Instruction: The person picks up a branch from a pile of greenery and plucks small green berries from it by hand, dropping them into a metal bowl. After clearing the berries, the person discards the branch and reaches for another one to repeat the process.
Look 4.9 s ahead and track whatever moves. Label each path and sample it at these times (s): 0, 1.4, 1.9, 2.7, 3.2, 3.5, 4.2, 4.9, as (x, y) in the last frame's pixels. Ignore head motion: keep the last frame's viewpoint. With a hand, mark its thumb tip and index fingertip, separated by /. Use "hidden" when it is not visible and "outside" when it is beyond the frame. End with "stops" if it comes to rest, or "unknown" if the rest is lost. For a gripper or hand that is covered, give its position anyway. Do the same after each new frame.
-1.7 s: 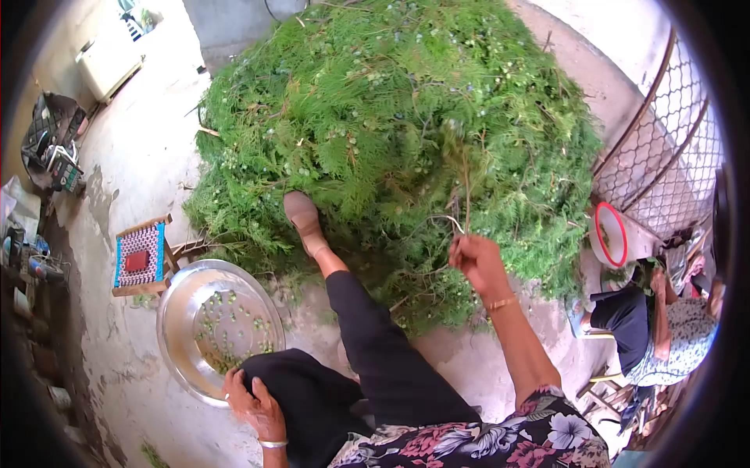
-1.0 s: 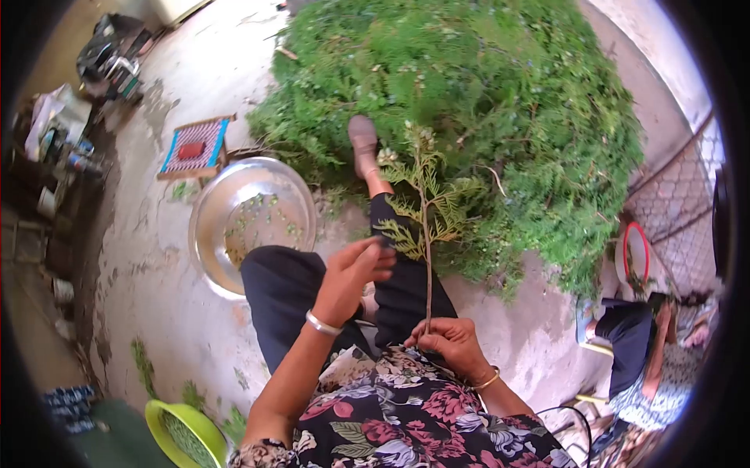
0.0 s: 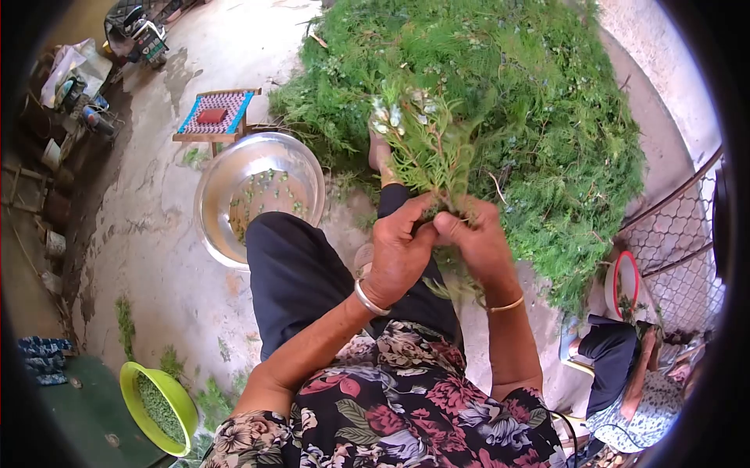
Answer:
cypress branch with green berries: (436, 170) (366, 287) (433, 281) (498, 237) (382, 258) (373, 254) (368, 260) (370, 266)
left hand: (432, 222)/(437, 203) (362, 217)/(349, 197) (328, 152)/(333, 160) (339, 236)/(342, 218) (322, 269)/(322, 258) (322, 276)/(311, 255) (312, 253)/(309, 248) (255, 232)/(254, 230)
right hand: (441, 217)/(431, 207) (387, 327)/(379, 316) (455, 320)/(452, 311) (506, 291)/(497, 285) (403, 301)/(404, 291) (395, 298)/(397, 289) (386, 302)/(387, 292) (397, 302)/(396, 298)

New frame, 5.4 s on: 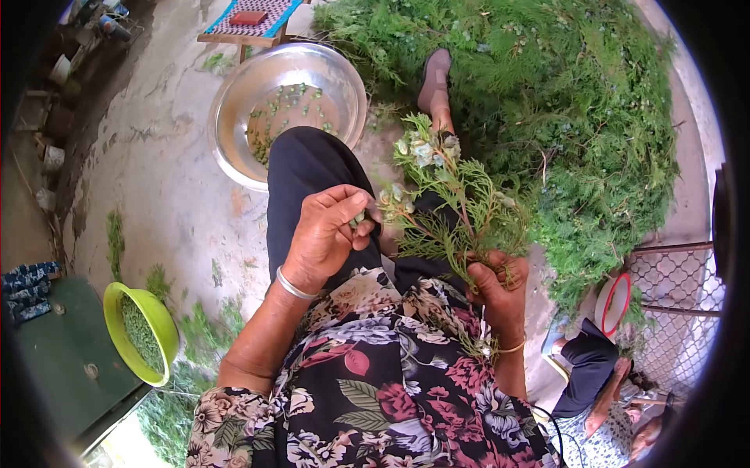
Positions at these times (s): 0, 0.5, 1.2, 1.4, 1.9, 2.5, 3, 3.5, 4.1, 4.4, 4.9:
cypress branch with green berries: (455, 208) (443, 216) (451, 228) (445, 230) (444, 231) (442, 236) (468, 222) (457, 223) (456, 225) (452, 225) (433, 237)
left hand: (359, 194)/(370, 197) (376, 202)/(374, 204) (385, 221)/(399, 211) (365, 217)/(395, 211) (389, 239)/(385, 225) (337, 174)/(338, 181) (218, 85)/(194, 72) (405, 224)/(409, 222) (401, 235)/(399, 221) (412, 239)/(395, 237) (347, 180)/(349, 189)
right hand: (472, 264)/(465, 257) (454, 271)/(450, 260) (471, 282)/(465, 276) (465, 284)/(459, 278) (460, 279)/(454, 274) (471, 285)/(469, 277) (485, 280)/(480, 273) (473, 275)/(471, 267) (465, 278)/(463, 270) (460, 280)/(463, 269) (449, 289)/(455, 279)

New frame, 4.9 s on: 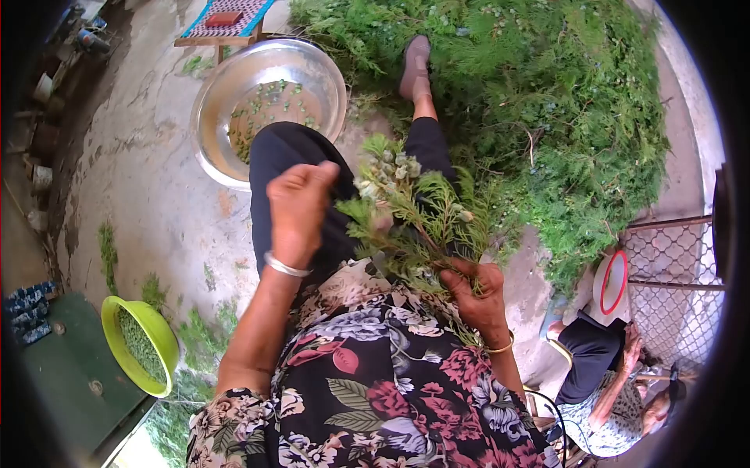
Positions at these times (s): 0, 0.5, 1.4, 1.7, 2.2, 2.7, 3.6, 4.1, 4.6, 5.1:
cypress branch with green berries: (420, 222) (436, 222) (431, 218) (430, 218) (444, 220) (437, 214) (427, 221) (417, 219) stops
left hand: (327, 170)/(330, 180) (429, 238)/(433, 200) (436, 237)/(435, 226) (419, 233)/(416, 232) (239, 88)/(239, 70) (426, 222)/(429, 210) (249, 108)/(233, 83) (422, 240)/(420, 214) (428, 250)/(431, 232) (370, 206)/(356, 178)
right hand: (440, 276)/(445, 264) (441, 272)/(439, 257) (444, 280)/(439, 254) (454, 278)/(443, 257) (469, 265)/(468, 255) (449, 266)/(449, 259) (457, 271)/(460, 258) (438, 275)/(434, 259) (432, 244)/(434, 229) (447, 231)/(449, 224)

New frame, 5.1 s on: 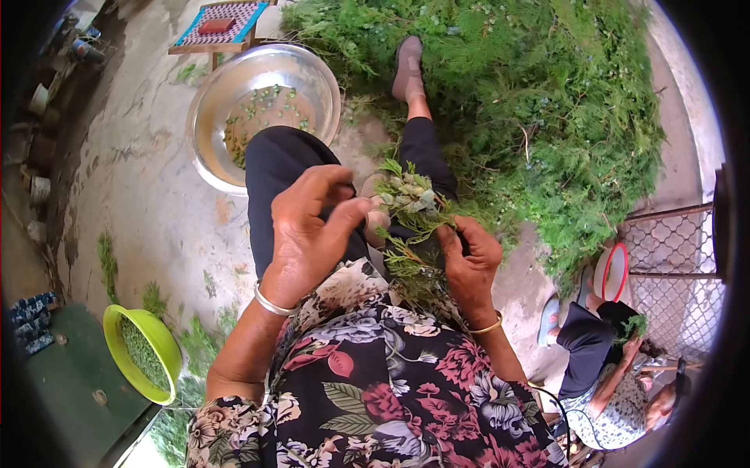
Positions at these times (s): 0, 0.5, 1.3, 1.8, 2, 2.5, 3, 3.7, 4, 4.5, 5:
cypress branch with green berries: (415, 222) (414, 235) (410, 240) (401, 263) (400, 265) (430, 251) (411, 247) (419, 250) (417, 252) (416, 254) (409, 258)
left hand: (365, 206)/(350, 179) (411, 244)/(399, 211) (412, 237)/(411, 210) (392, 238)/(395, 228) (386, 238)/(388, 231) (261, 126)/(271, 118) (263, 98)/(269, 105) (324, 174)/(329, 168) (396, 237)/(390, 230) (336, 199)/(346, 194) (385, 235)/(391, 222)
right hand: (443, 229)/(445, 222) (434, 242)/(434, 233) (431, 250)/(427, 241) (425, 265)/(422, 255) (426, 268)/(423, 257) (466, 256)/(466, 249) (443, 250)/(442, 241) (452, 253)/(450, 248) (445, 251)/(442, 243) (449, 255)/(448, 247) (442, 258)/(438, 248)

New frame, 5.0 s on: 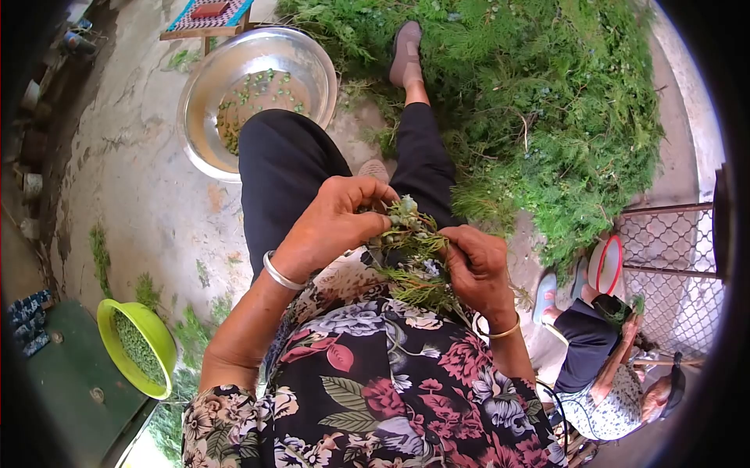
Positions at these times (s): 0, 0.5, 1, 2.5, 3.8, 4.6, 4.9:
cypress branch with green berries: (412, 246) (407, 259) (405, 260) (405, 245) (419, 245) stops
left hand: (389, 222)/(394, 208) (405, 243)/(396, 221) (409, 242)/(401, 228) (193, 74)/(194, 82) (377, 215)/(376, 198) (383, 233)/(397, 210) (392, 230)/(402, 230)
right hand: (446, 246)/(442, 236) (434, 258)/(428, 247) (435, 260)/(429, 248) (445, 248)/(442, 235) (454, 249)/(453, 240) (453, 246)/(453, 236) (449, 252)/(448, 241)

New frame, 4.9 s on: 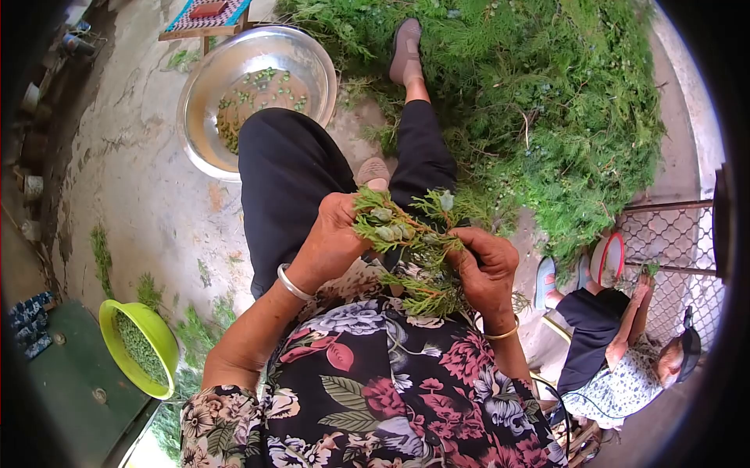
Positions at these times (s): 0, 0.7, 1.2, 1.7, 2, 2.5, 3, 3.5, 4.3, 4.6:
cypress branch with green berries: (416, 243) (411, 249) (419, 244) (421, 240) (431, 237) (427, 227) (420, 236) (406, 248) (455, 208) (423, 215)
left hand: (393, 228)/(402, 228) (376, 207)/(378, 211) (376, 218)/(373, 215) (335, 171)/(338, 179) (232, 48)/(214, 33) (394, 231)/(406, 200) (395, 237)/(408, 214) (380, 259)/(363, 253) (196, 104)/(184, 81) (273, 105)/(269, 92)
right hand: (451, 250)/(450, 239) (449, 253)/(447, 244) (452, 245)/(451, 237) (462, 242)/(463, 233) (467, 245)/(469, 234) (451, 225)/(451, 215) (442, 230)/(441, 224) (434, 247)/(432, 238) (485, 210)/(481, 203) (458, 220)/(458, 206)

